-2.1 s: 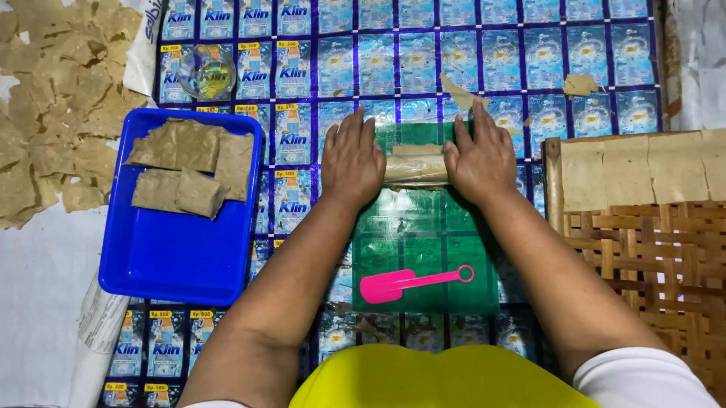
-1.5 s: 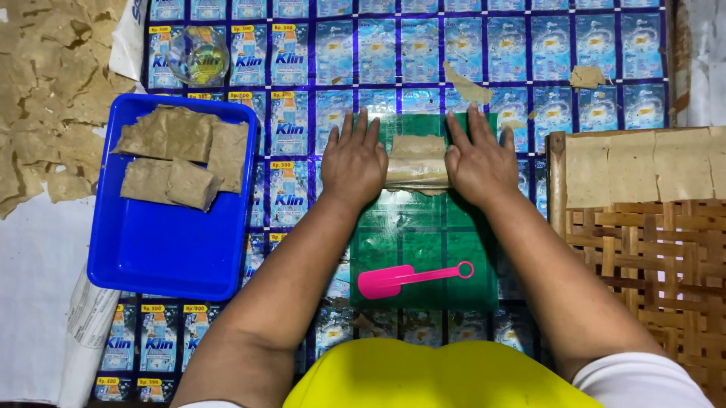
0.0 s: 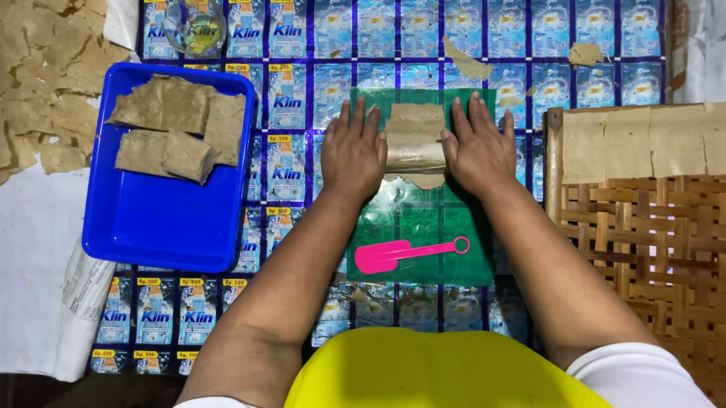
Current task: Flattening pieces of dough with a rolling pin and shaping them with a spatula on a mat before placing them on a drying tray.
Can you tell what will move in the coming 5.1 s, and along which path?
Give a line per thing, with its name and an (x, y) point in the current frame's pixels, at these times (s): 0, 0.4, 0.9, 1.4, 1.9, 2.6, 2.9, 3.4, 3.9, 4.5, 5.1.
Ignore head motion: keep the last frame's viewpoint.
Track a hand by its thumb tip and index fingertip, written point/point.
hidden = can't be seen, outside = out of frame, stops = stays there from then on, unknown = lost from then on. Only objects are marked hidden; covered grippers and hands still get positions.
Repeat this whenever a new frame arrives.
plastic-wrapped rolling pin: (415, 158) (416, 142) (414, 159) (413, 192) (415, 202) (409, 188) (415, 178) (416, 188) (414, 214) (412, 240) (411, 184)
left hand: (384, 135)/(377, 109) (370, 100)/(365, 58) (378, 140)/(371, 109) (381, 197)/(373, 168) (386, 211)/(375, 180) (384, 178)/(372, 154) (380, 163)/(368, 136) (370, 161)/(370, 125) (380, 200)/(374, 171) (367, 244)/(377, 220) (384, 157)/(373, 129)
right hand: (443, 133)/(457, 101) (445, 90)/(460, 53) (442, 135)/(453, 105) (436, 192)/(460, 154) (435, 211)/(460, 174) (432, 180)/(455, 149) (441, 146)/(456, 126) (442, 145)/(456, 121) (442, 196)/(453, 165) (452, 255)/(454, 217) (437, 158)/(452, 134)

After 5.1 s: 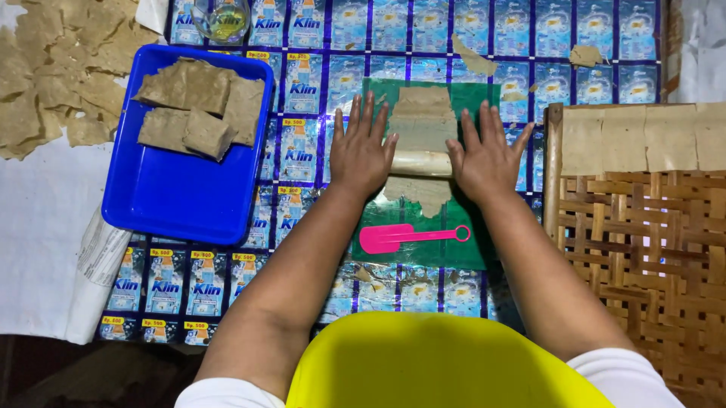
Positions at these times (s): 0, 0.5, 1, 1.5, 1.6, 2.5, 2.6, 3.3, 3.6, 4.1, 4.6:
plastic-wrapped rolling pin: (422, 164) (424, 155) (423, 211) (425, 187) (425, 163) (424, 136) (424, 142) (419, 208) (418, 210) (419, 213) (423, 178)
left hand: (397, 135)/(386, 107) (381, 124)/(378, 88) (387, 222)/(384, 189) (397, 181)/(387, 145) (397, 137)/(387, 104) (381, 96)/(371, 55) (379, 111)/(373, 70) (382, 227)/(379, 195) (385, 230)/(379, 197) (385, 239)/(376, 204) (393, 172)/(380, 136)
right hand: (449, 138)/(465, 115) (454, 114)/(470, 88) (449, 224)/(476, 186) (448, 187)/(478, 147) (452, 142)/(469, 107) (453, 87)/(477, 53) (453, 103)/(472, 71) (445, 225)/(467, 189) (443, 229)/(467, 191) (441, 240)/(466, 200) (443, 176)/(474, 138)

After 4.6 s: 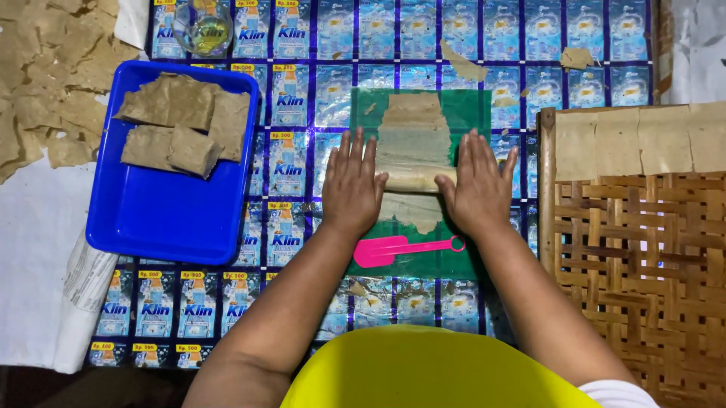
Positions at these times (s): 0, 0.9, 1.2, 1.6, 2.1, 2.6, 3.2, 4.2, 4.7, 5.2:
plastic-wrapped rolling pin: (416, 179) (417, 159) (415, 187) (416, 217) (415, 205) (317, 156) (325, 157) stops
pink plastic spatula: (404, 248) (404, 248) (404, 248) (404, 248) (407, 253) (407, 264) (508, 144) (457, 125) (425, 130) (504, 188)
left hand: (386, 173)/(372, 139) (377, 132)/(367, 94) (378, 191)/(372, 158) (377, 252)/(372, 219) (385, 231)/(377, 204) (334, 193)/(313, 188) (336, 212)/(339, 189) stops
right hand: (436, 177)/(465, 138) (442, 121)/(460, 85) (438, 188)/(460, 145) (441, 254)/(458, 213) (405, 283)/(395, 270) (409, 275)/(403, 263) (495, 153)/(498, 144) (444, 129)/(448, 133) (411, 135)/(414, 138) (495, 195)/(495, 194)

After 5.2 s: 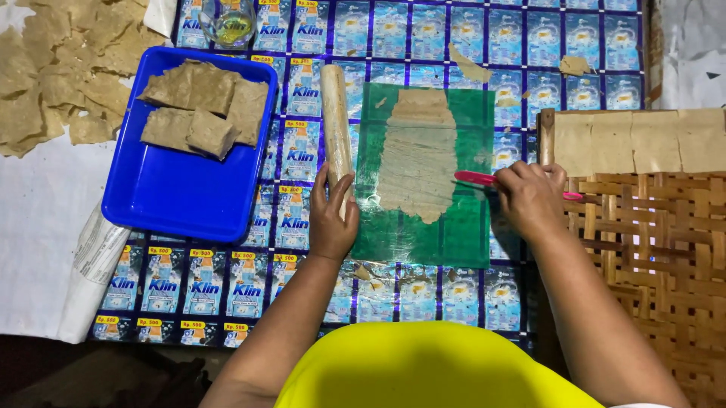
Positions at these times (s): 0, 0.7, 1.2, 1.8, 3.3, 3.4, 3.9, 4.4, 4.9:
pink plastic spatula: (508, 185) (481, 190) (440, 187) (463, 186) (447, 211) (448, 205) (451, 164) (434, 207) (417, 226)
right hand: (501, 189)/(502, 188) (474, 194)/(476, 195) (428, 190)/(433, 194) (457, 189)/(463, 189) (444, 204)/(452, 207) (444, 198)/(453, 201) (447, 154)/(455, 159) (430, 202)/(438, 207) (411, 221)/(421, 224)

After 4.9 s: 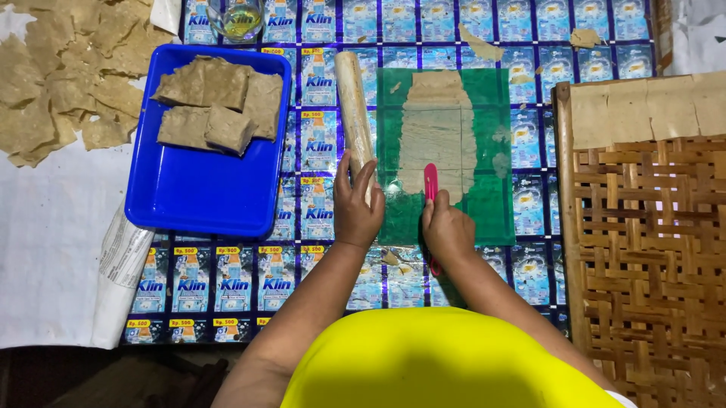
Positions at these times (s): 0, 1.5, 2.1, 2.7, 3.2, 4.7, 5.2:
pink plastic spatula: (432, 210) (499, 160) (491, 171) (493, 111) (465, 215) (454, 85) (470, 138)
crumpled dough trimmings: hidden (446, 184) (446, 184) (446, 184) (449, 184) (423, 202) (424, 192)
thick dough offcut: hidden (437, 88) (437, 88) (437, 88) (437, 88) (421, 89) (431, 82)
left hand: (375, 185)/(377, 162) (374, 185)/(378, 161) (372, 183)/(376, 160) (370, 184)/(375, 159) (369, 182)/(374, 158) (430, 210)/(434, 188) (408, 146)/(416, 136)
right hand: (427, 204)/(437, 207) (502, 165)/(499, 147) (499, 182)/(484, 162) (503, 109)/(498, 103) (467, 210)/(467, 211) (463, 84)/(468, 88) (478, 137)/(484, 145)

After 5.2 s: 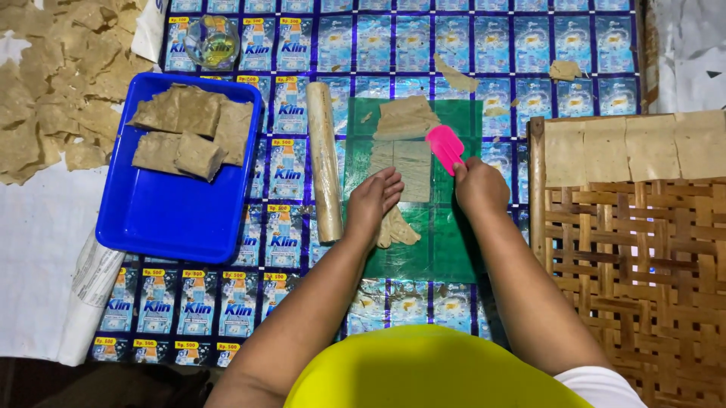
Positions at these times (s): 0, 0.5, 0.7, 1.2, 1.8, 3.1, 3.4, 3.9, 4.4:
pink plastic spatula: (456, 164) (428, 192) (452, 191) (473, 190) (468, 177) stops
flattened dough sheet: (413, 171) (405, 187) (402, 178) (398, 196) (465, 218) outside outside outside outside
left hand: (380, 178)/(391, 166) (360, 160)/(395, 167) (360, 168)/(394, 171) (368, 172)/(391, 187) (445, 167)/(455, 201) (586, 245)/(591, 220) (591, 240)/(593, 218) stops
right hand: (457, 168)/(465, 175) (441, 212)/(432, 188) (460, 215)/(459, 187) (462, 200)/(461, 188) (504, 202)/(485, 203) outside outside outside outside

